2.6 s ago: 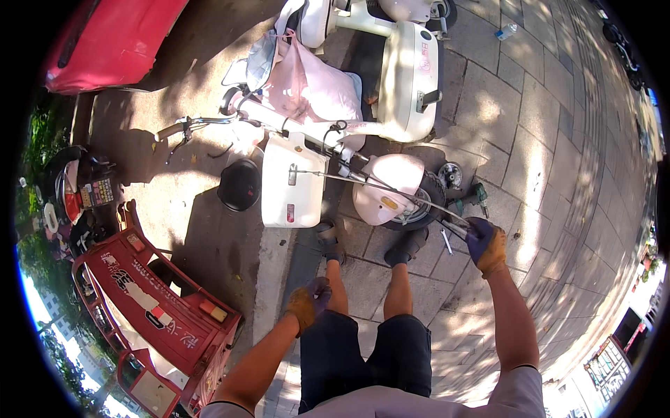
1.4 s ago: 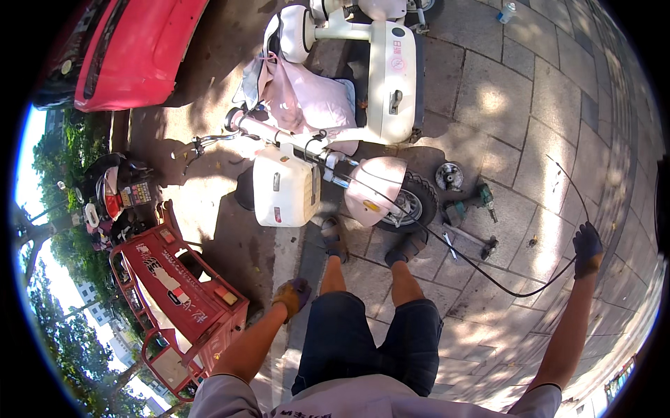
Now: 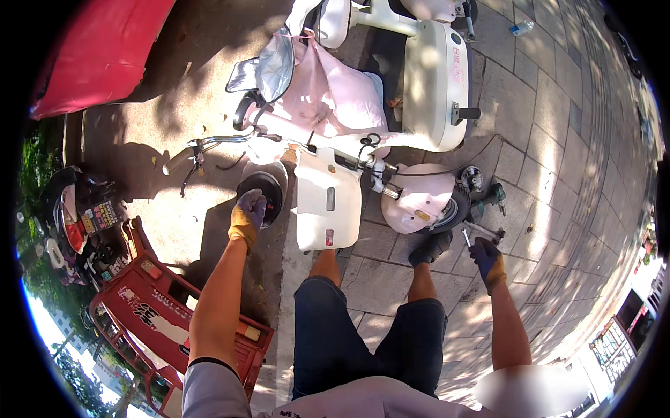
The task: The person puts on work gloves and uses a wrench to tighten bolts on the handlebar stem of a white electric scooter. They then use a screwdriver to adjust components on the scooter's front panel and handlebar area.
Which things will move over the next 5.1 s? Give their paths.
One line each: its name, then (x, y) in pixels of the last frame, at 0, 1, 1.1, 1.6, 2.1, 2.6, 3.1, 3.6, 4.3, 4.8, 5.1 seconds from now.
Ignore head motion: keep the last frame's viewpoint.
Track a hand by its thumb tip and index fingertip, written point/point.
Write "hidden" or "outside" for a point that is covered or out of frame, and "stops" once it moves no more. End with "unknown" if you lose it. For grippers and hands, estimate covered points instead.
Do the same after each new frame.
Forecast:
long black brake cable: (410, 175) (410, 197) (408, 198) (397, 183) (382, 177) (399, 194) (357, 159) (311, 146) (320, 155) (309, 148) (307, 150)
left hand: (265, 197)/(262, 193) (287, 148)/(295, 146) (287, 150)/(296, 150) (280, 152)/(284, 145) (267, 123)/(276, 122) (284, 160)/(275, 163) (168, 240)/(163, 249) (161, 300)/(159, 301) (222, 176)/(221, 183) (194, 218)/(189, 228) (192, 231)/(190, 239)
right hand: (478, 245)/(477, 240) (409, 194)/(416, 201) (408, 198)/(416, 205) (405, 189)/(407, 191) (386, 192)/(392, 195) (452, 217)/(456, 223) (393, 191)/(393, 190) (404, 197)/(407, 176) (394, 190)/(401, 189) (367, 178)/(375, 178) (383, 194)/(389, 194)

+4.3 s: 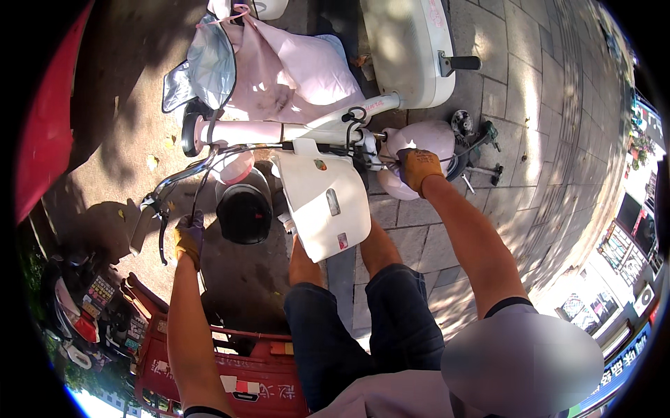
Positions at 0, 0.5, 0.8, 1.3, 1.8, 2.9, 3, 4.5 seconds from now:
long black brake cable: (298, 149) (284, 146) (281, 148) (279, 148) (287, 147) (317, 148) (315, 148) (331, 148)
left hand: (196, 213)/(198, 220) (188, 274)/(188, 286) (192, 289)/(194, 296) (182, 288)/(179, 286) (207, 259)/(208, 259) (186, 222)/(185, 222) (190, 214)/(190, 213) (264, 334)/(259, 326)
right hand: (396, 165)/(402, 161) (359, 157)/(367, 154) (381, 170)/(386, 166) (413, 170)/(419, 171) (448, 193)/(448, 191) (438, 198)/(436, 197) (434, 195)/(433, 195) (445, 298)/(444, 295)

